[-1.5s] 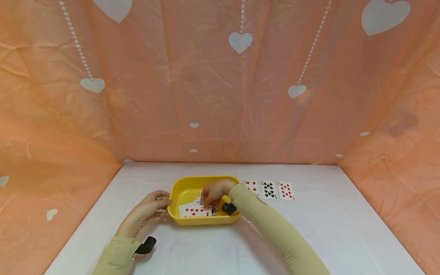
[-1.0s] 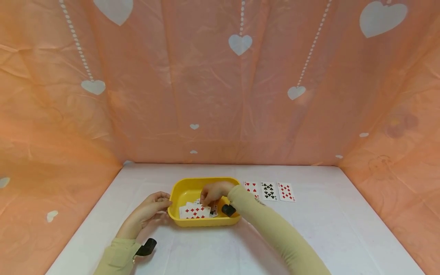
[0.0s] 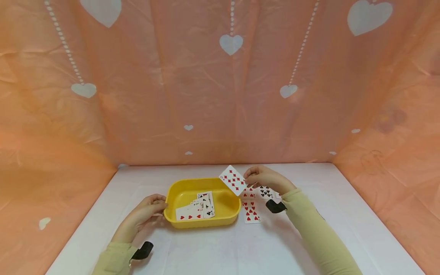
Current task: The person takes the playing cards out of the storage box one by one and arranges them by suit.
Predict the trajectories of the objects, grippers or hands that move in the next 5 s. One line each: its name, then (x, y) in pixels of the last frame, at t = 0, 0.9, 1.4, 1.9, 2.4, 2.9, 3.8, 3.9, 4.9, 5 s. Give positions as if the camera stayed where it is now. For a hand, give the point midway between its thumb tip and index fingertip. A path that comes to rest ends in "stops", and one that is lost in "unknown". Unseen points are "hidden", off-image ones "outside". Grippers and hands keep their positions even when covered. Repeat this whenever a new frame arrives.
ten of diamonds card: (233, 180) (291, 209) stops
right hand: (243, 182) (298, 216) (297, 219) (298, 220) (300, 222) (298, 213) (224, 176) (212, 179) (190, 206) (190, 206)

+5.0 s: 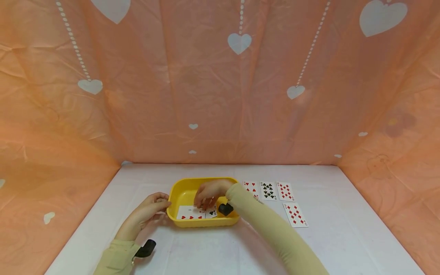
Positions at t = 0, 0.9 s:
three of hearts card: (190, 213) (196, 200)
right hand: (193, 206) (201, 196)

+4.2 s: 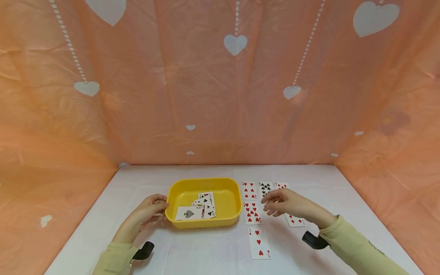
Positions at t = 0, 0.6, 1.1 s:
right hand: (261, 205) (221, 173) (196, 184)

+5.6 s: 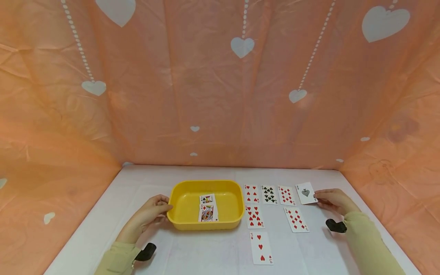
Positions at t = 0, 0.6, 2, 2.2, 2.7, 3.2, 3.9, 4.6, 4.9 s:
queen of diamonds card: (208, 213) (208, 213) (208, 213) (208, 213) (208, 213) (209, 213) (210, 210) (205, 200) (211, 188)
right hand: (311, 197) (312, 200) (239, 168) (224, 171) (205, 189) (204, 200) (206, 202) (212, 196) (219, 188)

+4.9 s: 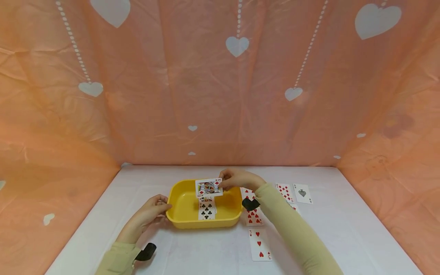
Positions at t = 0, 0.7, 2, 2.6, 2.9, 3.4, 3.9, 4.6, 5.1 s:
queen of diamonds card: (209, 187) (243, 196) (312, 245) (309, 248) stops
right hand: (217, 186) (247, 193) (320, 250) (317, 253) (317, 253) (318, 240) (282, 195) (217, 177) (203, 193)

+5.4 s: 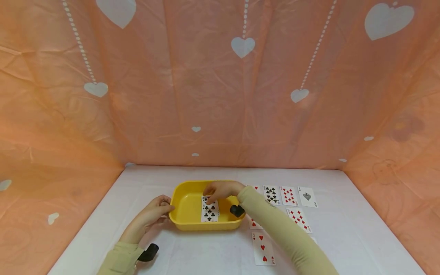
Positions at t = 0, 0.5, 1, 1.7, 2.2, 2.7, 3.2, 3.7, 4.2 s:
spade face card: (208, 200) (211, 206) (213, 212) (213, 206) (221, 194) (247, 186) (289, 197) (319, 215) (327, 228)
seven of clubs card: (210, 213) (206, 214) (199, 213) stops
right hand: (202, 200) (204, 205) (205, 204) (209, 195) (217, 182) (246, 176) (289, 188) (315, 205) (324, 215)

